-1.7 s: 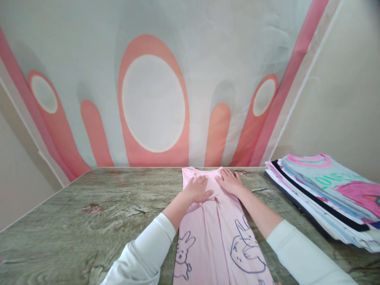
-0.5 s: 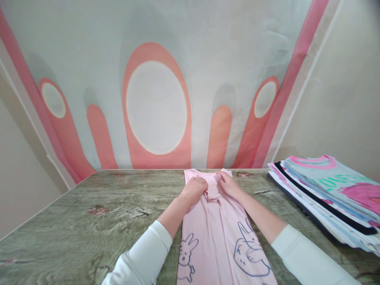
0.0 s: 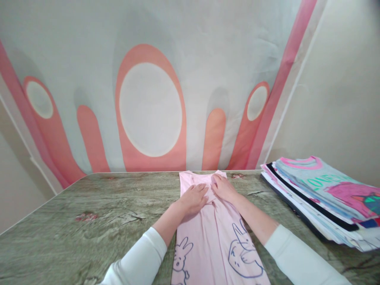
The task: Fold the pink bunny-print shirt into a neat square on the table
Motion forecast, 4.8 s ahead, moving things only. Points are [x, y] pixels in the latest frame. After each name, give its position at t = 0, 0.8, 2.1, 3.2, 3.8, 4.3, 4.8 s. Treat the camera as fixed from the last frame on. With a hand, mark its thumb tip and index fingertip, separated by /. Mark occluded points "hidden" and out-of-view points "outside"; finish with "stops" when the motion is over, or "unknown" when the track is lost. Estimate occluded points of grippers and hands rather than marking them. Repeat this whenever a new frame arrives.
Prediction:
pink bunny-print shirt: [211, 229] [212, 230] [213, 233] [212, 234] [214, 241] stops
left hand: [208, 197]/[210, 188] [194, 193]/[193, 183] [183, 191]/[188, 183] [204, 200]/[204, 189] [199, 195]/[200, 187] [217, 214]/[217, 214] [213, 210]/[214, 210]
right hand: [213, 183]/[212, 176] [218, 182]/[222, 175] [203, 195]/[198, 186] [211, 186]/[212, 176] [214, 188]/[214, 179] [219, 190]/[213, 185] [222, 207]/[218, 206]

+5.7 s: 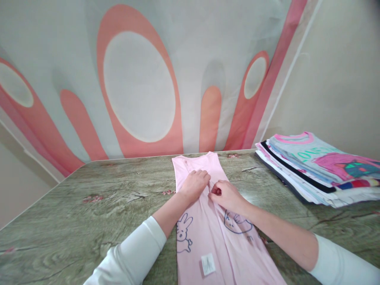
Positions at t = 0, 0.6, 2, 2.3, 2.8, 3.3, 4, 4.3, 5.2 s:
pink bunny-print shirt: [208, 211] [209, 210] [202, 204] [202, 204] [202, 204] [202, 204] [202, 203] [202, 205] [202, 206]
left hand: [207, 182]/[208, 181] [207, 182]/[208, 181] [212, 192]/[213, 192] [224, 200]/[225, 195] [241, 244]/[233, 240] [235, 209]/[229, 190] [220, 209]/[221, 202] [222, 267]/[224, 258] [212, 222]/[212, 214]
right hand: [212, 194]/[214, 196] [213, 193]/[214, 195] [215, 181]/[212, 171] [215, 170]/[211, 166] [213, 172]/[210, 164] [216, 168]/[212, 165] stops

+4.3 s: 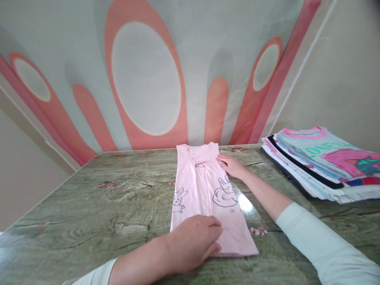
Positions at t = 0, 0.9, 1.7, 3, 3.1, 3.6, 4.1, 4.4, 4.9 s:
pink bunny-print shirt: [204, 195] [204, 196] [203, 196] [203, 195] [203, 196] [204, 198] [204, 202] [206, 207] [207, 206]
left hand: [220, 247]/[223, 241] [213, 210]/[213, 202] [211, 202]/[211, 201] [213, 258]/[215, 258] [213, 257]/[222, 257] [207, 230]/[203, 201] [191, 219]/[190, 195] [192, 248]/[194, 212] [194, 205]/[198, 193]
right hand: [220, 162]/[215, 159] [219, 163]/[214, 160] [207, 167]/[204, 162] [208, 167]/[204, 162] [208, 167]/[204, 162] [206, 169]/[203, 163] [203, 179]/[200, 167] [201, 183]/[199, 177] [209, 165]/[204, 166]

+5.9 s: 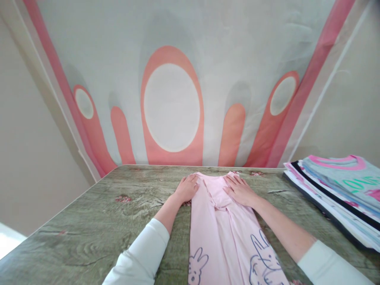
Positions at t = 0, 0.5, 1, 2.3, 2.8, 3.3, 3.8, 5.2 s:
left hand: [198, 186]/[200, 177] [190, 175]/[191, 175] [192, 175]/[192, 175] [220, 187]/[221, 181] [223, 196]/[220, 181] [223, 195]/[220, 180] [218, 190]/[218, 181] [202, 179]/[204, 179]
right hand: [225, 188]/[225, 177] [225, 188]/[224, 178] [217, 186]/[212, 179] [237, 170]/[235, 168] [240, 172]/[238, 172] [226, 180]/[223, 179] [223, 191]/[224, 193] [222, 193]/[221, 195]

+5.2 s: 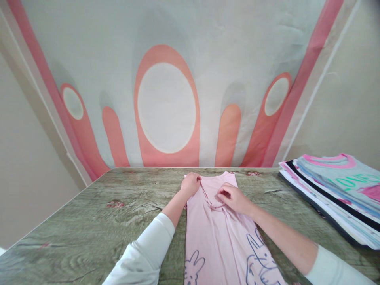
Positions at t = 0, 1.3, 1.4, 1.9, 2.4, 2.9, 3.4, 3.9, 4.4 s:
pink bunny-print shirt: [222, 230] [220, 228] [221, 228] [222, 229] [223, 229] [225, 242] [229, 253] [225, 251] [224, 247]
left hand: [199, 181]/[201, 181] [223, 199]/[216, 183] [223, 199]/[216, 183] [223, 199]/[216, 182] [221, 197]/[216, 183] [208, 205]/[212, 193] [216, 231]/[216, 211] [219, 221]/[219, 218] [227, 213]/[226, 213]
right hand: [220, 195]/[219, 198] [222, 189]/[225, 176] [224, 185]/[227, 175] [223, 182]/[226, 172] [225, 196]/[224, 183] [235, 212]/[230, 196] [236, 226]/[230, 205] [240, 232]/[232, 210] [248, 218]/[236, 204]

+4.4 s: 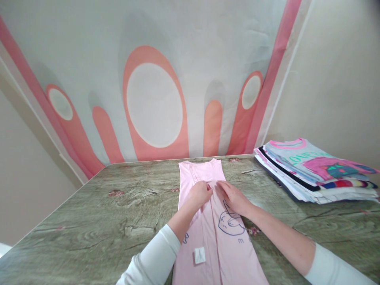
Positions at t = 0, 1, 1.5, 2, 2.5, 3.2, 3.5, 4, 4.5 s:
pink bunny-print shirt: [207, 215] [206, 213] [206, 214] [206, 215] [209, 219] [209, 219] [208, 219] [208, 219] [212, 208]
left hand: [209, 190]/[209, 191] [207, 189]/[207, 190] [205, 191]/[214, 185] [208, 189]/[214, 184] [214, 225]/[218, 224] [219, 234]/[218, 220] [220, 236]/[217, 231] [219, 234]/[221, 224] [219, 238]/[221, 235]
right hand: [224, 192]/[216, 183] [224, 193]/[215, 186] [214, 205]/[206, 194] [225, 273]/[207, 239] [218, 195]/[210, 186] [214, 195]/[210, 184] unknown

